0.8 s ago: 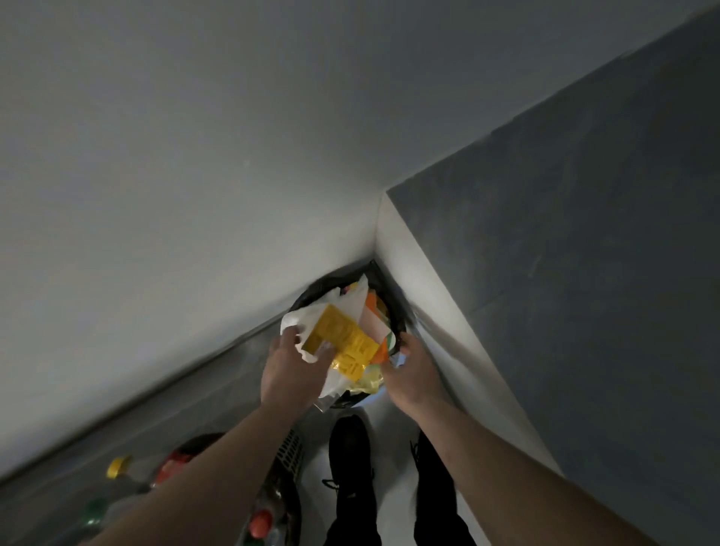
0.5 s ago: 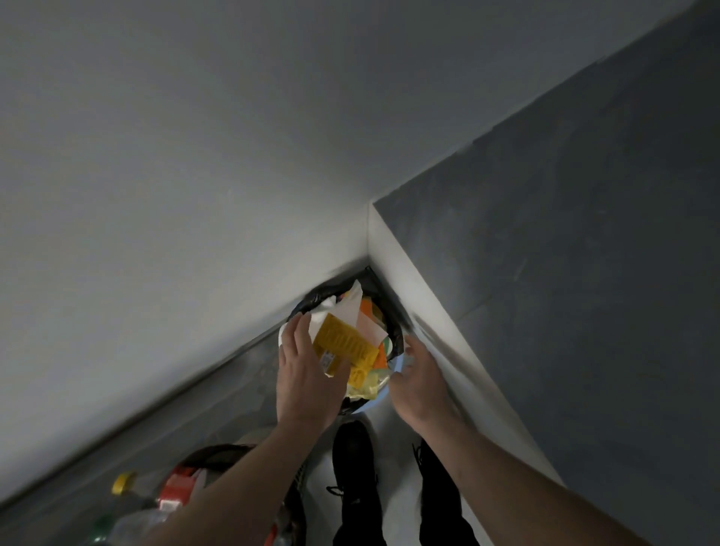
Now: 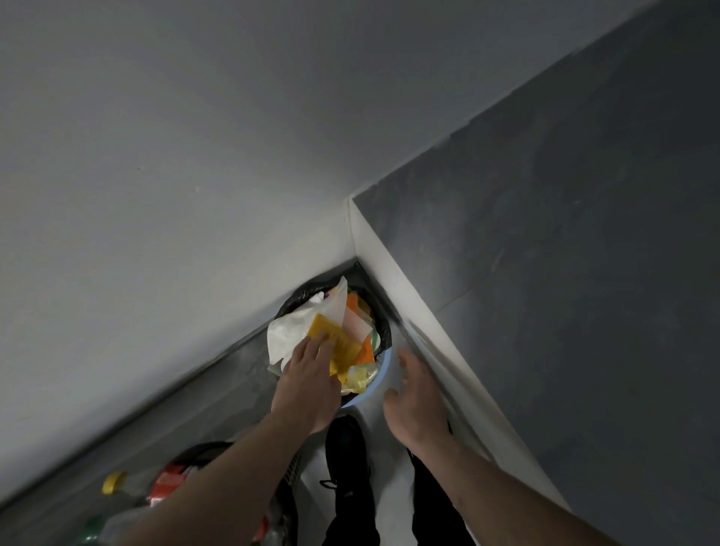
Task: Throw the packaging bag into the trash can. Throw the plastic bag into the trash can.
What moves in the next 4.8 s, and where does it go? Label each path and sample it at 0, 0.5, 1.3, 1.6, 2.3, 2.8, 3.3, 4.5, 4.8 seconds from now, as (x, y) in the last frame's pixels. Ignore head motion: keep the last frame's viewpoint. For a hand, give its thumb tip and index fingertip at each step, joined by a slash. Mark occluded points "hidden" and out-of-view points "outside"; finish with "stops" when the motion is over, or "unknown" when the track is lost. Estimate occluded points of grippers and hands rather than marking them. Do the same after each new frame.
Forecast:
left hand: (334, 372)/(332, 334) (303, 451)/(301, 383) unknown
right hand: (393, 392)/(397, 352) (471, 522)/(465, 430) unknown

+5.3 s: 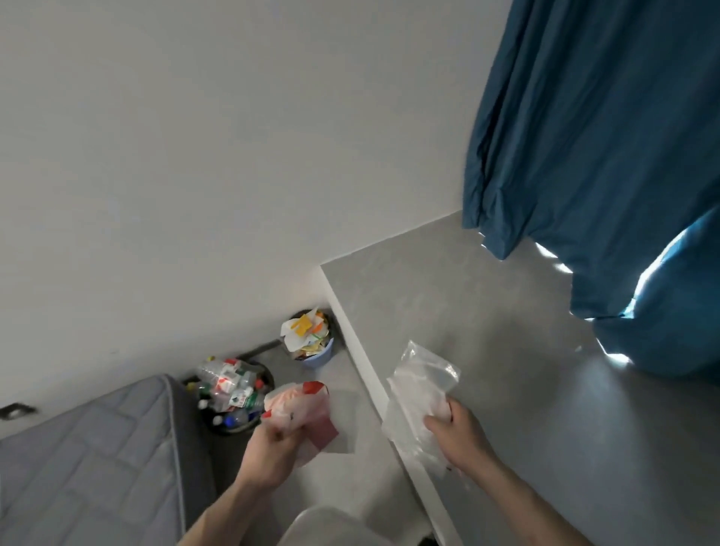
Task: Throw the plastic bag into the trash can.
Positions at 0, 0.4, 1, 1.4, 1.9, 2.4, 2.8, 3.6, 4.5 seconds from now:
pink and red packaging bag: (300, 413) (215, 397) (227, 327) (237, 298) (267, 291) (292, 314) stops
clear plastic bag: (419, 400) (337, 380) (314, 314) (306, 283) (292, 284) (306, 285) (310, 308) stops
left hand: (306, 425)/(307, 438) (214, 404)/(217, 412) (225, 337)/(225, 348) (223, 304)/(218, 302) (254, 280)/(260, 295) (285, 310)/(288, 319) (286, 320)/(284, 317) (295, 336)/(307, 322) (294, 332)/(304, 319)
right hand: (427, 422)/(431, 416) (342, 401)/(346, 402) (319, 319)/(320, 321) (313, 283)/(313, 286) (300, 285)/(298, 286) (310, 291)/(309, 292) (310, 312)/(315, 313) (310, 329)/(312, 319) (298, 324)/(315, 319)

